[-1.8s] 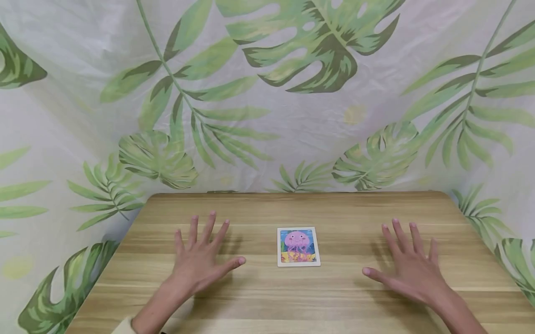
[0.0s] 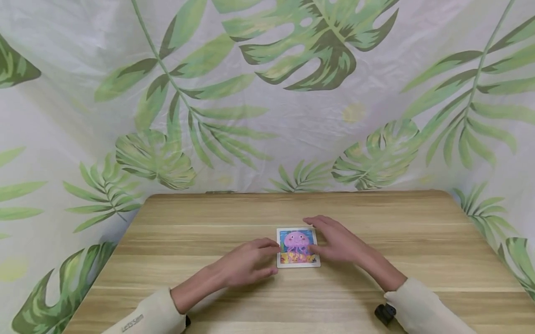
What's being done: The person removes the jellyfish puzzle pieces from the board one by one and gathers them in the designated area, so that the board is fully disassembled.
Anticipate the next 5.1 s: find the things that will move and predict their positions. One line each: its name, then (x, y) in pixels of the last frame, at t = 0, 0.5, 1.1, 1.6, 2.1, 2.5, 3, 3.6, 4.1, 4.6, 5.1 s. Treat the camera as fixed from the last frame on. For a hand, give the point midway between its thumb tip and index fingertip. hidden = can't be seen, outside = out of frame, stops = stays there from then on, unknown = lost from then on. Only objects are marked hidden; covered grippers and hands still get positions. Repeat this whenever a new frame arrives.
right hand: (296, 232) (285, 232) (279, 234) stops

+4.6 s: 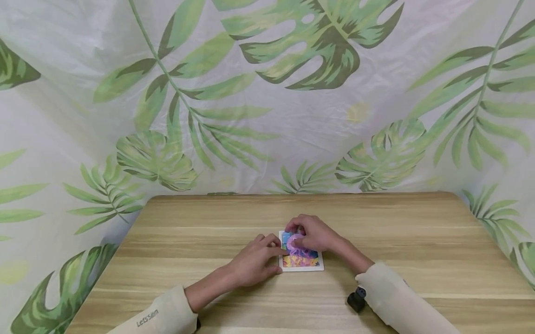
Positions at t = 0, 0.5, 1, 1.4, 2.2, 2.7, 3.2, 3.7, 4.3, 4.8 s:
blue corner puzzle piece with pink tab: (287, 238) (288, 237) (287, 237) (288, 236) (298, 237) (312, 239) (331, 242) stops
right hand: (280, 236) (280, 236) (280, 235) (281, 234) (290, 234) (304, 234) (321, 236) (329, 238) (326, 235) (325, 241)

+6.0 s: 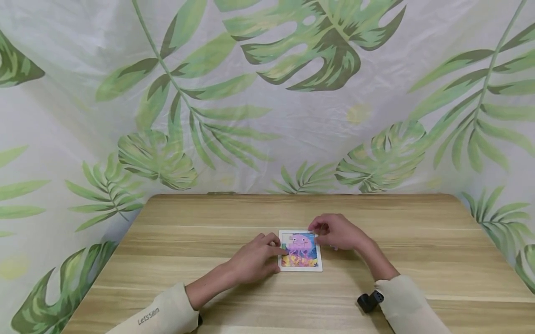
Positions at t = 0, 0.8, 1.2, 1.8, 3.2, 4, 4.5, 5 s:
pink jellyfish face puzzle piece: (298, 238) (298, 238) (299, 239) (299, 239) (306, 239) (337, 240) (354, 244) (350, 242)
right hand: (302, 235) (291, 239) (291, 239) (291, 238) (299, 234) (327, 235) (343, 239) (340, 238)

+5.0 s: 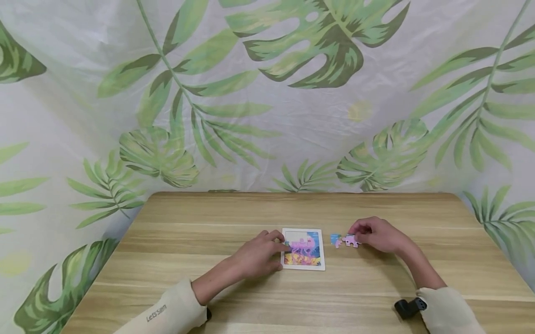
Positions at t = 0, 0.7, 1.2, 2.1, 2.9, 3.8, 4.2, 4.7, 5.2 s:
right hand: (341, 236) (342, 239) (341, 236) (335, 234) (313, 234) (306, 235) stops

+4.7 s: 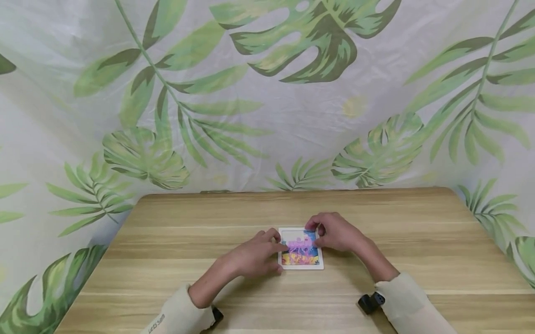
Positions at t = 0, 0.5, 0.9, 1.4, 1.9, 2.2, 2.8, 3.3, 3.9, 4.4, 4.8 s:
blue and pink corner puzzle piece: (311, 235) (311, 235) (311, 235) (311, 235) (311, 235) (311, 235) (312, 237) (312, 237) (311, 237) (313, 236) (334, 239)
left hand: (275, 258) (276, 258) (276, 258) (277, 258) (277, 259) (278, 259) (284, 261) (289, 264) (295, 264) stops
right hand: (300, 236) (298, 237) (299, 237) (298, 238) (300, 239) (299, 237) (299, 238) (299, 238) (300, 233) (302, 229) (322, 230)

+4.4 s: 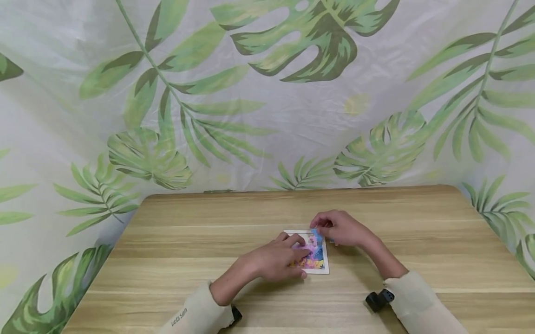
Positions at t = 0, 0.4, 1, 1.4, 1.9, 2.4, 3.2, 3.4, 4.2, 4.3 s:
blue and pink corner puzzle piece: (315, 235) (337, 237) (360, 240) (368, 238) (367, 238) (366, 238) (366, 238) (366, 237) hidden hidden
left hand: (298, 261) (299, 263) (298, 263) (298, 264) (299, 259) (299, 259) (297, 267) (298, 268) (285, 266) (280, 270)
right hand: (305, 228) (325, 229) (345, 232) (353, 230) (352, 231) (356, 233) (356, 233) (356, 232) (343, 230) (332, 231)

